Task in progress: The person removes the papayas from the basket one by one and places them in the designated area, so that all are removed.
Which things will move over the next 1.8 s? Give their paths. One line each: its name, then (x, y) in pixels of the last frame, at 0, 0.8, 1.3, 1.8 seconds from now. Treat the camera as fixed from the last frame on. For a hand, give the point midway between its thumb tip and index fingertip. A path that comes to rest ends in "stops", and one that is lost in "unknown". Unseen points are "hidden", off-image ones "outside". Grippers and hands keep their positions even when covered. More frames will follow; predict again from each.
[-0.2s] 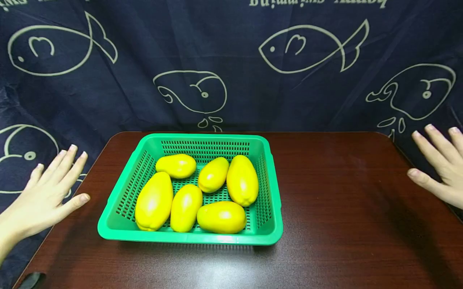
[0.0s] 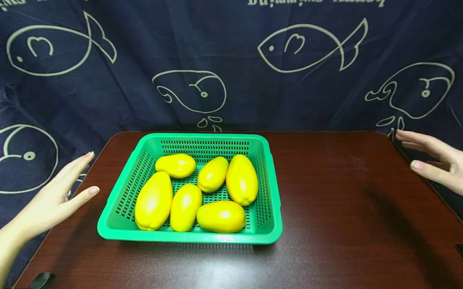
left hand: (100, 173) (127, 181) unknown
right hand: (410, 143) (284, 140) (248, 141) (237, 145)

